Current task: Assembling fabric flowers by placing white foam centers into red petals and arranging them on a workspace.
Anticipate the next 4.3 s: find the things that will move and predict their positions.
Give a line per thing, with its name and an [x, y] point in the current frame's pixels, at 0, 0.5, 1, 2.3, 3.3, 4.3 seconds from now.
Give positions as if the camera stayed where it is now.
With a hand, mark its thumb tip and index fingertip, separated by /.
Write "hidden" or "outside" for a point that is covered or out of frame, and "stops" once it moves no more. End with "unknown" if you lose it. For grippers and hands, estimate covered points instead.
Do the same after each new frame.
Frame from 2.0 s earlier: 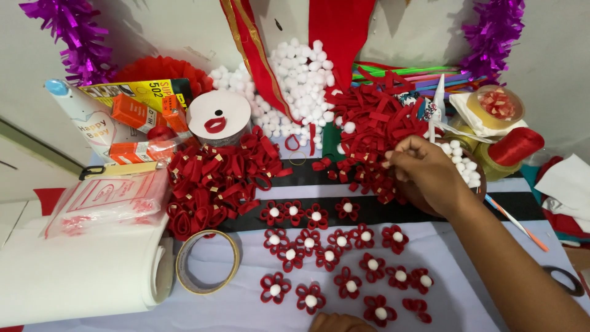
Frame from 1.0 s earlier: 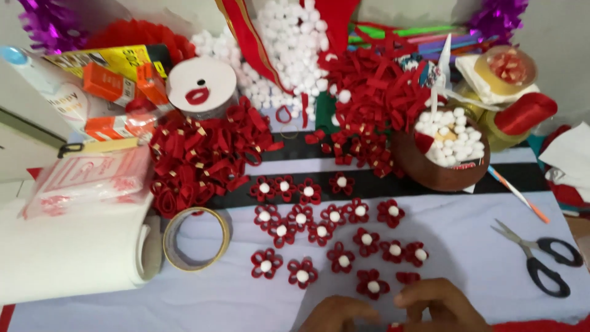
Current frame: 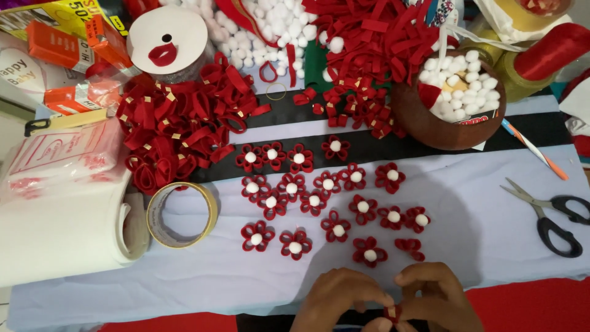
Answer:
red fabric loop petal: [392, 314] [384, 311] [450, 279] [414, 264] stops
red fabric loop petal: [417, 255] [417, 255] [417, 255] [405, 270] [404, 270] [400, 270]
left hand: [389, 318]/[390, 308] [376, 303]/[377, 304] [360, 296]/[365, 296] [357, 314]/[368, 313] [388, 323]/[392, 302] [406, 320]/[386, 277]
right hand: [397, 319]/[391, 319] [383, 315]/[387, 308] [444, 292]/[444, 285] [406, 278]/[410, 274] [421, 272]/[423, 262] [421, 277]/[426, 260]

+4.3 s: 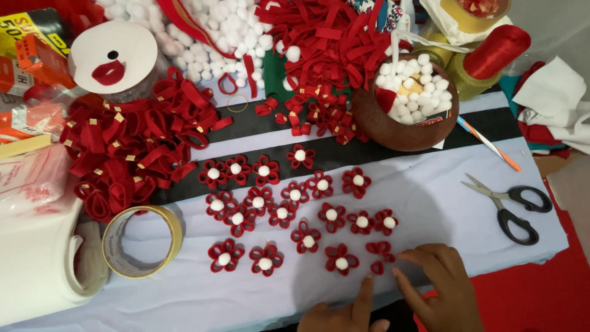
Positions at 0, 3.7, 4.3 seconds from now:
red fabric loop petal: hidden [423, 253] [366, 266]
left hand: [386, 317]/[365, 276] [296, 296]/[294, 283] [303, 300]/[301, 285]
right hand: [397, 273]/[400, 256] [426, 264]/[425, 258] [372, 276]/[368, 271]

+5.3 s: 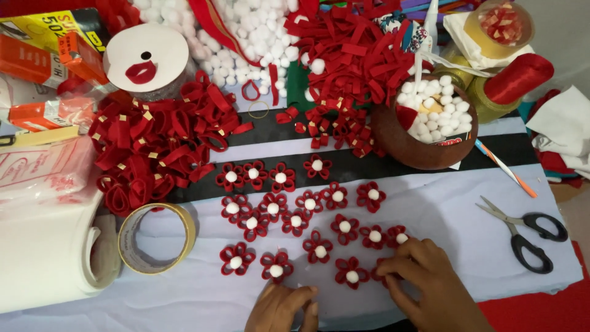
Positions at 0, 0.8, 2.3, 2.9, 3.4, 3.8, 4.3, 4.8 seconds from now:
left hand: [313, 301]/[313, 289] [369, 268]/[378, 279] [382, 277]/[379, 274] [381, 276]/[380, 275] [390, 272]/[382, 268] [295, 316]/[297, 295] [191, 289]/[187, 285] [190, 283]/[178, 277]
right hand: [385, 277]/[378, 272] [437, 285]/[432, 283] [406, 290]/[408, 275] [409, 285]/[410, 271] [405, 282]/[398, 265] [423, 281]/[421, 263] [431, 274]/[422, 262] [420, 289]/[408, 274]

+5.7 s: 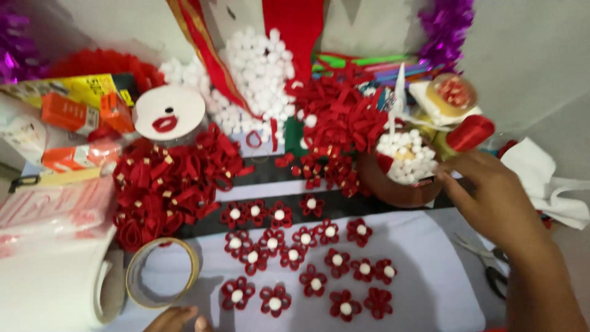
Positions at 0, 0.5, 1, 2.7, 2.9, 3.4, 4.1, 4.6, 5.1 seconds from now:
white foam ball: hidden hidden [445, 156] [420, 200] [423, 264] [405, 263] [389, 300] [376, 295] [378, 298]
right hand: [443, 177]/[438, 173] [406, 172]/[408, 166] [445, 163]/[445, 159] [424, 209]/[421, 203] [428, 273]/[423, 259] [408, 271]/[404, 262] [395, 309]/[391, 297] [381, 307]/[377, 296] [395, 308]/[391, 296]

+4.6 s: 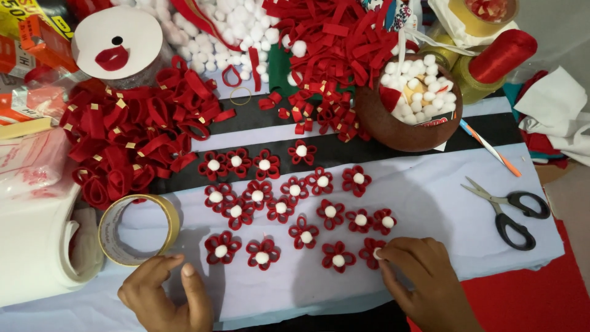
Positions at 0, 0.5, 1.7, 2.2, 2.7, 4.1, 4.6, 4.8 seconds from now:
left hand: [187, 266]/[177, 258] [187, 265]/[177, 257] [190, 267]/[182, 254] [186, 269]/[184, 254] [185, 267]/[183, 254] [191, 260]/[185, 251] stops
right hand: [382, 264]/[379, 255] [398, 266]/[394, 254] [427, 211]/[424, 208] [319, 133]/[311, 127] [314, 128]/[303, 128] [405, 196]/[399, 192] [395, 199]/[385, 191] [404, 197]/[391, 192]

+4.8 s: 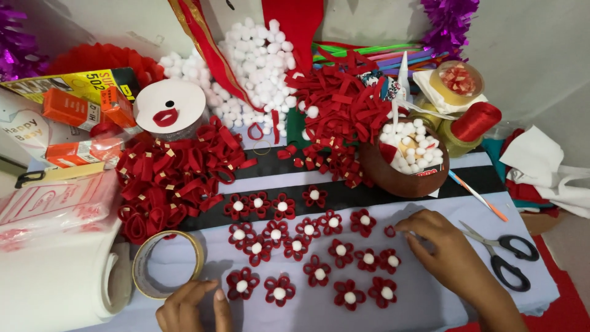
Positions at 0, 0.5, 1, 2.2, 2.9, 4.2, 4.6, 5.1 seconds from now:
red fabric loop petal: hidden hidden hidden hidden [315, 154] [406, 214] [402, 213] [400, 216]
right hand: [407, 236]/[394, 232] [396, 239]/[390, 233] [392, 237]/[388, 233] [325, 169]/[314, 164] [320, 158]/[320, 160] [419, 220]/[413, 223] [420, 222]/[409, 214] [404, 223]/[404, 218]

